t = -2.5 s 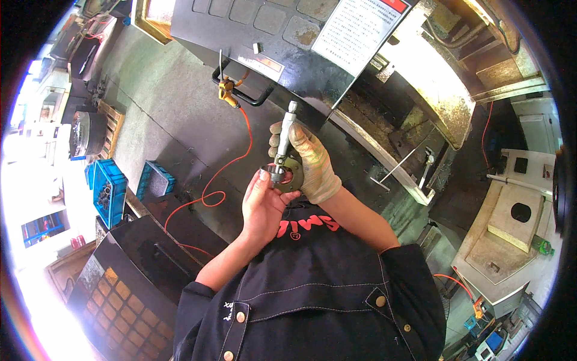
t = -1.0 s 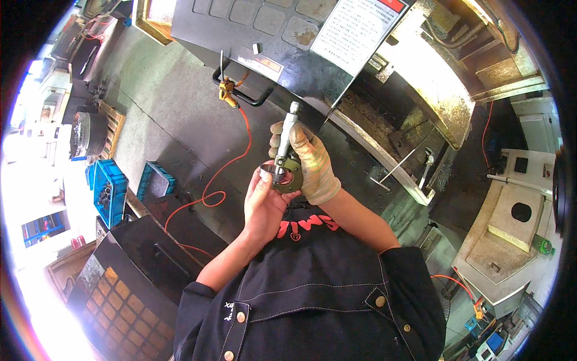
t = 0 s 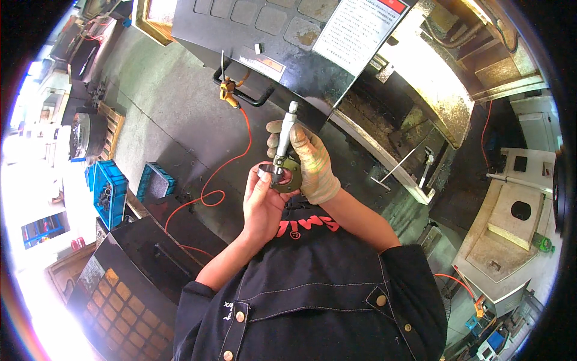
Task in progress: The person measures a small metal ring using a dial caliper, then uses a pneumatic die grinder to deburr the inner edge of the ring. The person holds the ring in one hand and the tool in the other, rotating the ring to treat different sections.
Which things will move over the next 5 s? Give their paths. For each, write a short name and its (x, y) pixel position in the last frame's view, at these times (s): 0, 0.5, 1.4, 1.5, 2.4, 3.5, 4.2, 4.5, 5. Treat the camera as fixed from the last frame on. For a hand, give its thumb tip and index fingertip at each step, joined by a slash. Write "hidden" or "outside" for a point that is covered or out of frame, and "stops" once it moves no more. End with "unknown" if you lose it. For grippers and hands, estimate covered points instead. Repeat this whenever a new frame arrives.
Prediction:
left hand: (265, 173)/(271, 165) (264, 175)/(272, 167) (263, 172)/(275, 164) (263, 171)/(275, 165) (253, 170)/(277, 165) (251, 168)/(278, 170) (255, 170)/(285, 173) stops

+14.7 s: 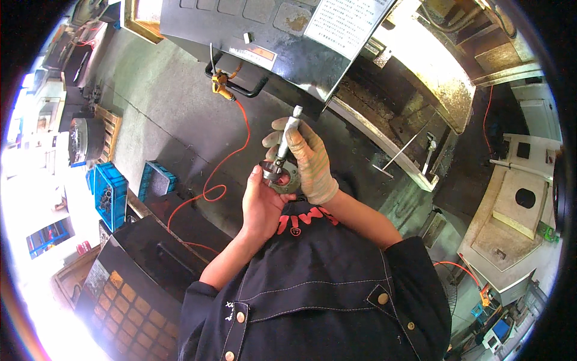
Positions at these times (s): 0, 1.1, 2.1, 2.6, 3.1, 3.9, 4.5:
right hand: (292, 127)/(277, 127) (305, 124)/(284, 118) (300, 122)/(281, 119) (298, 122)/(279, 119) (301, 122)/(279, 119) (296, 122)/(278, 120) (303, 122)/(279, 117)

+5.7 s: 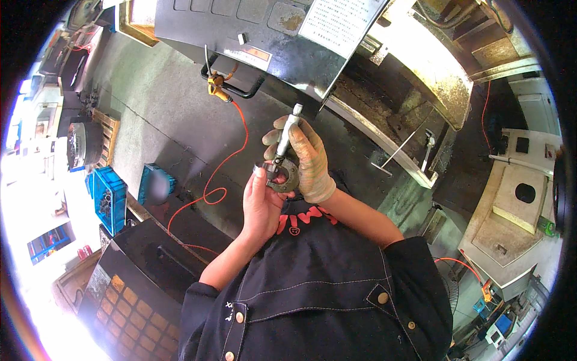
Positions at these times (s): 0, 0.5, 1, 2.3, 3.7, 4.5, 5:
left hand: (259, 167)/(273, 161) (259, 167)/(273, 160) (254, 167)/(274, 159) (257, 167)/(273, 161) (262, 168)/(277, 161) (279, 176)/(277, 158) (278, 173)/(283, 161)

